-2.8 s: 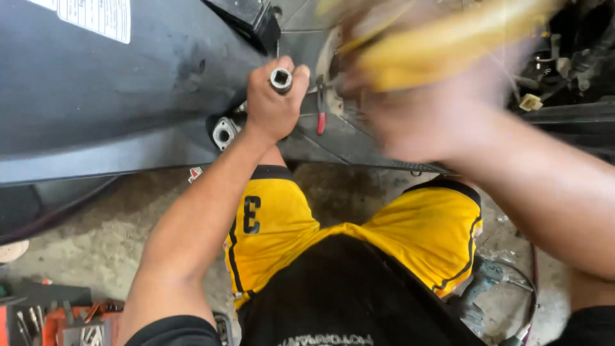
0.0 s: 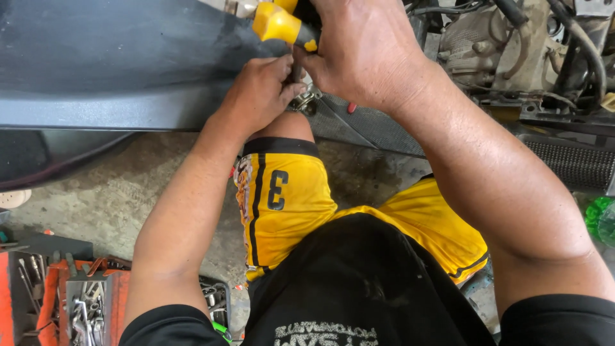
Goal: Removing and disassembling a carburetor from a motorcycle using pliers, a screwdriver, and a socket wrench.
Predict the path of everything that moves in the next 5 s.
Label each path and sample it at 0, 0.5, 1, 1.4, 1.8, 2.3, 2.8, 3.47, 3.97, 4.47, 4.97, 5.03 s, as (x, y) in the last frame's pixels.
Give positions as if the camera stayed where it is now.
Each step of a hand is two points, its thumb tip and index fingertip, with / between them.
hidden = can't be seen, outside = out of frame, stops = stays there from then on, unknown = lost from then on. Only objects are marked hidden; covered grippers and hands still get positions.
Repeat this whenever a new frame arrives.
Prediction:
yellow-handled combination pliers: hidden (276, 86) (357, 61) (366, 63) (369, 78) (327, 67) outside (320, 83) (360, 109) (383, 124) (303, 69) (300, 65)
metal socket wrench driver: (296, 69) (299, 66) (303, 62) (304, 68) (305, 65) (293, 79) (301, 77) hidden hidden (266, 95) (246, 131) (240, 127)
silver carburetor: (304, 98) (304, 98) (304, 98) (304, 98) (304, 98) (304, 98) (304, 98) (304, 98) (304, 98) (304, 98) (291, 107) (285, 104)
left hand: (301, 89)/(289, 83) (322, 97)/(321, 50) (347, 85)/(337, 70) (328, 75)/(318, 78) (326, 71)/(320, 75) (327, 94)/(332, 56) (331, 88)/(296, 91) (332, 83)/(330, 61) (310, 64)/(293, 82) (284, 96)/(270, 85) (279, 120)/(248, 125) (271, 116)/(243, 119)

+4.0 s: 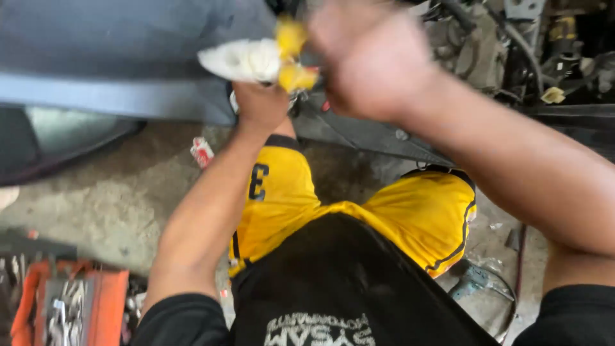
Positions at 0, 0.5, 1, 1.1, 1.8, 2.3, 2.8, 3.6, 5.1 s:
yellow-handled combination pliers: (333, 101) (359, 120) (286, 69) (283, 66) (302, 45) (311, 50) (315, 48) (295, 38) (355, 77)
metal socket wrench driver: hidden (246, 85) (227, 118) (221, 113) (157, 95) (192, 80) (224, 39) (198, 32) (206, 88)
silver carburetor: (235, 87) (235, 87) (265, 91) (262, 89) (265, 90) (265, 88) (272, 84) (251, 80) (298, 87)
left hand: (287, 59)/(271, 75) (263, 87)/(250, 76) (257, 108)/(229, 112) (250, 104)/(223, 106) (163, 90)/(129, 85) (202, 70)/(172, 65) (244, 33)/(236, 20) (241, 39)/(237, 30) (218, 106)/(214, 95)

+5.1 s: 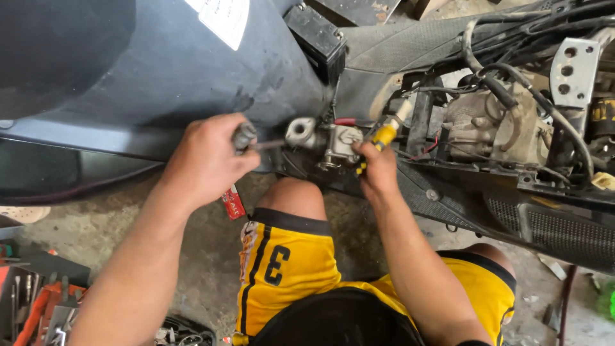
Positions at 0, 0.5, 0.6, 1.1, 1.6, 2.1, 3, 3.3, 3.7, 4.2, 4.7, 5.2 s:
yellow-handled combination pliers: (385, 135) (353, 164) (352, 162) (358, 145) (355, 149) (335, 142) (351, 118) (349, 121) (375, 121) (405, 130) (408, 206) (412, 201)
metal socket wrench driver: (248, 140) (270, 146) (274, 146) (281, 150) (283, 140) (260, 124) (256, 123) (271, 122) (292, 118) (319, 134) (330, 172) (330, 178)
silver carburetor: (331, 141) (325, 142) (325, 143) (306, 147) (312, 144) (307, 143) (300, 144) (304, 146) (319, 145) stops
left hand: (256, 157)/(254, 146) (287, 140)/(289, 146) (288, 138)/(289, 145) (288, 141)/(281, 137) (293, 137)/(283, 139) (283, 120)/(273, 118) (278, 123)/(269, 120) (289, 122)/(282, 118) (312, 118)/(307, 109) (345, 126)/(339, 127) (303, 111)/(319, 136) (265, 128)/(301, 147)
right hand: (347, 144)/(356, 140) (338, 154)/(334, 164) (334, 156)/(336, 161) (330, 161)/(336, 147) (325, 162)/(333, 145) (313, 162)/(331, 145) (325, 140)/(335, 125) (325, 140)/(335, 127) (344, 141)/(352, 123) (360, 156)/(366, 138) (369, 231)/(373, 209) (366, 225)/(374, 206)

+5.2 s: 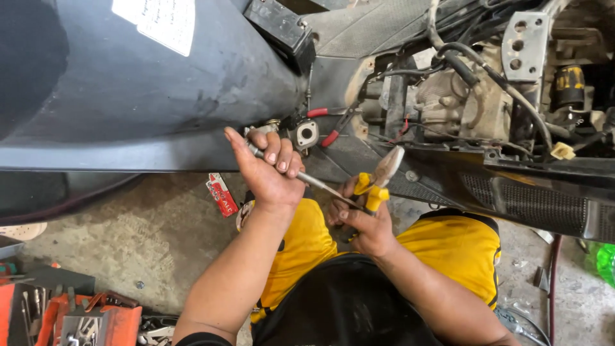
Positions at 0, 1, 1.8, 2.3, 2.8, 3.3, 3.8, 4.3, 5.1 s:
yellow-handled combination pliers: (374, 190) (339, 165) (319, 160) (336, 159) (339, 75) (317, 15) (270, 56) (351, 164) (330, 158)
metal socket wrench driver: (296, 174) (278, 147) (255, 103) (258, 80) (268, 81) (264, 89) (253, 74) (261, 98) hidden
left hand: (225, 133)/(264, 147) (288, 168)/(290, 168) (269, 116)/(258, 94) (278, 74)/(277, 71) (293, 76)/(273, 97) (279, 74)/(265, 98) (266, 84)/(258, 69) (272, 92)/(258, 100) unknown
right hand: (336, 216)/(344, 196) (342, 177)/(349, 133) (259, 94)/(234, 68) (350, 184)/(348, 145) (363, 117)/(367, 67) (329, 24)/outside (325, 85)/(290, 43) (361, 193)/(368, 159) (251, 68)/(243, 42)

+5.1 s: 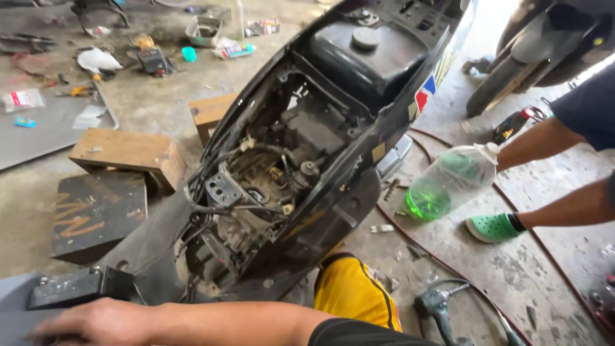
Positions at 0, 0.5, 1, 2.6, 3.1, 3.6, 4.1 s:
yellow-handled combination pliers: (204, 336) (191, 344) stops
metal socket wrench driver: hidden hidden outside (408, 321) (249, 344) outside outside
right hand: outside/(29, 339) outside outside (416, 304)/(417, 302) outside/(239, 314) (415, 288)/(426, 294) (333, 278)/(322, 257)

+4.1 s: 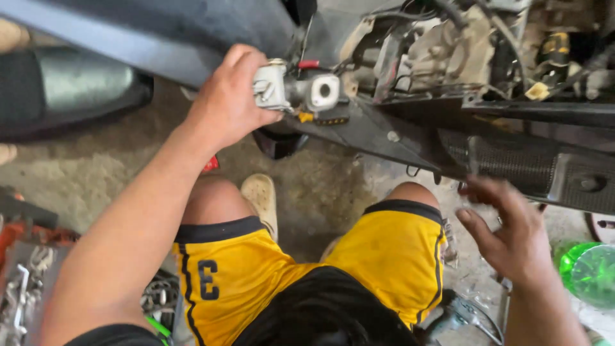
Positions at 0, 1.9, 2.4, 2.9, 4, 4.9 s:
silver carburetor: (286, 89) hidden (402, 231) (313, 139) (286, 114) (294, 139)
red and black screwdriver: hidden outside (372, 324) (393, 279) (331, 209) (296, 236)
right hand: (456, 209)/(468, 184) (349, 279)/(377, 278) (322, 342)/(333, 344) (374, 303)/(394, 273) (339, 241)/(346, 217) (284, 248)/(297, 240)

